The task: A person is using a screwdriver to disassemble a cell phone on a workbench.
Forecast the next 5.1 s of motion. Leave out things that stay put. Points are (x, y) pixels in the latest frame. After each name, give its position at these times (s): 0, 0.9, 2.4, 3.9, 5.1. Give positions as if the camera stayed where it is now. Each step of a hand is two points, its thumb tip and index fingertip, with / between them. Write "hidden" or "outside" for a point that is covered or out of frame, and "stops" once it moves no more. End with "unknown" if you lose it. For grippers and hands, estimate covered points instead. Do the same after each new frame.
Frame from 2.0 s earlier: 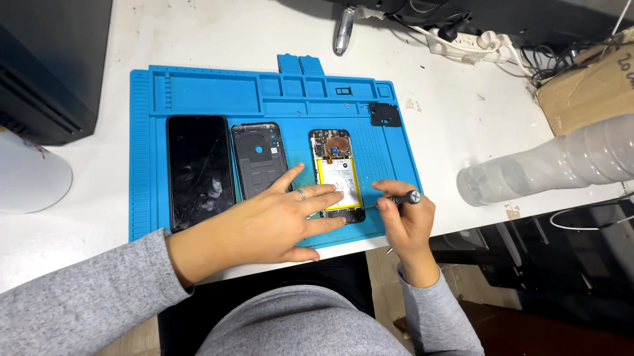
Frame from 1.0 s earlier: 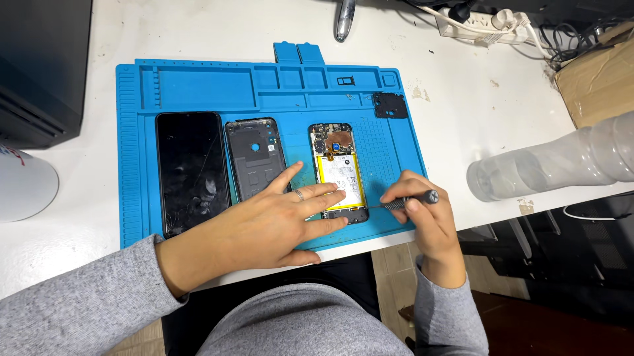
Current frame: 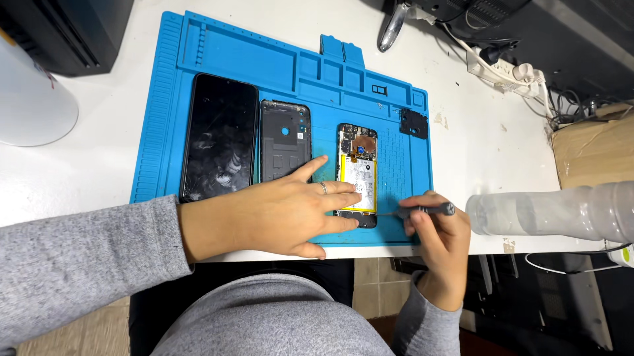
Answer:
gray metal precision screwdriver: (421, 211) (426, 208) (420, 212) (457, 215) (460, 219)
left hand: (323, 259)/(354, 225) (328, 255)/(361, 224) (324, 256)/(356, 223) (375, 118)/(369, 119) (387, 167)/(384, 164)
right hand: (417, 207)/(403, 205) (421, 203)/(412, 201) (417, 211)/(401, 206) (474, 206)/(444, 221) (481, 210)/(445, 217)

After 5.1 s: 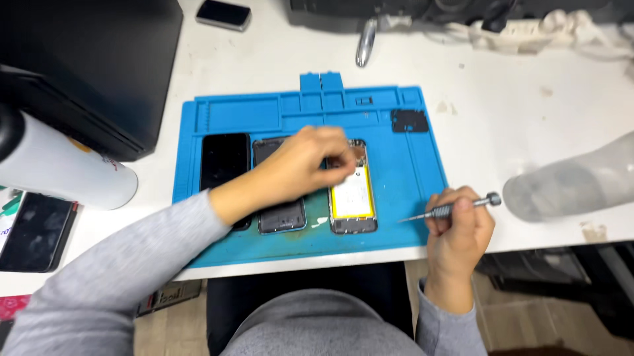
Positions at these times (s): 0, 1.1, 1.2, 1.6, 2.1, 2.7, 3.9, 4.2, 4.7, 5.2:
gray metal precision screwdriver: (451, 210) (441, 205) (440, 206) (441, 205) (441, 206) (441, 206) (391, 201) (374, 202) (365, 212) (361, 212)
left hand: (352, 173)/(349, 170) (340, 227)/(335, 229) (340, 228)/(335, 229) (339, 228)/(333, 230) (333, 230)/(335, 230) (328, 220)/(316, 232) (308, 243)/(323, 230) stops
right hand: (467, 194)/(439, 211) (453, 191)/(437, 209) (452, 192)/(437, 208) (452, 192)/(436, 208) (453, 192)/(436, 208) (451, 192)/(436, 209) (393, 197)/(382, 194) (377, 199)/(365, 202) (363, 214)/(354, 211) (358, 212)/(351, 211)

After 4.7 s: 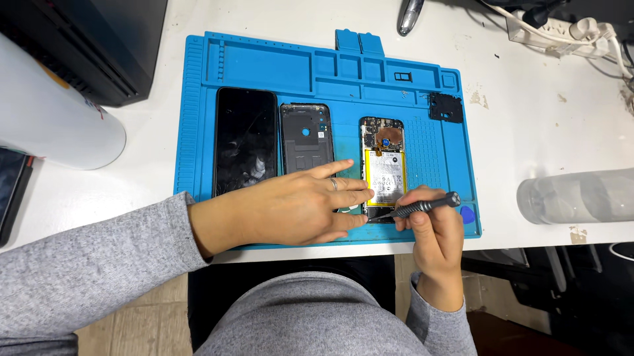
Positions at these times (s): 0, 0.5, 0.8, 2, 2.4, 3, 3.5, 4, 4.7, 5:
gray metal precision screwdriver: (416, 208) (413, 207) (407, 207) (403, 211) (408, 208) (403, 215) (404, 216) (400, 214) (407, 212) (414, 216)
right hand: (417, 210)/(399, 205) (412, 208)/(398, 204) (382, 205)/(383, 206) (423, 215)/(397, 205) (407, 203)/(409, 200) (407, 214)/(403, 209) (404, 213)/(395, 210) (395, 212)/(388, 207) (407, 214)/(398, 209) (399, 211)/(399, 209)

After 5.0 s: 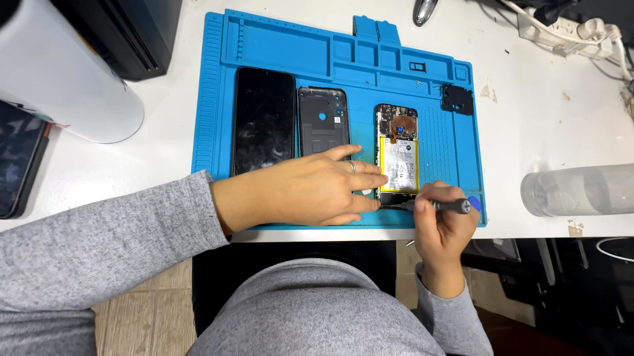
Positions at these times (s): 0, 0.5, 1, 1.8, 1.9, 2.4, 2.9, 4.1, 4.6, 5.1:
right hand: (414, 200)/(412, 199) (425, 209)/(403, 203) (413, 190)/(416, 208) (404, 190)/(396, 192) (405, 190)/(393, 190) (425, 201)/(422, 212) (421, 206)/(398, 201) (422, 190)/(414, 188) (414, 208)/(411, 195) (404, 204)/(407, 195)

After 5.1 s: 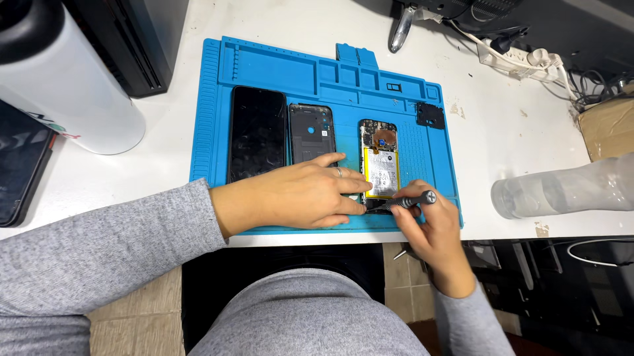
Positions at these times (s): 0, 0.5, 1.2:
right hand: (390, 207)/(393, 199) (401, 204)/(393, 191) (395, 194)/(400, 210)

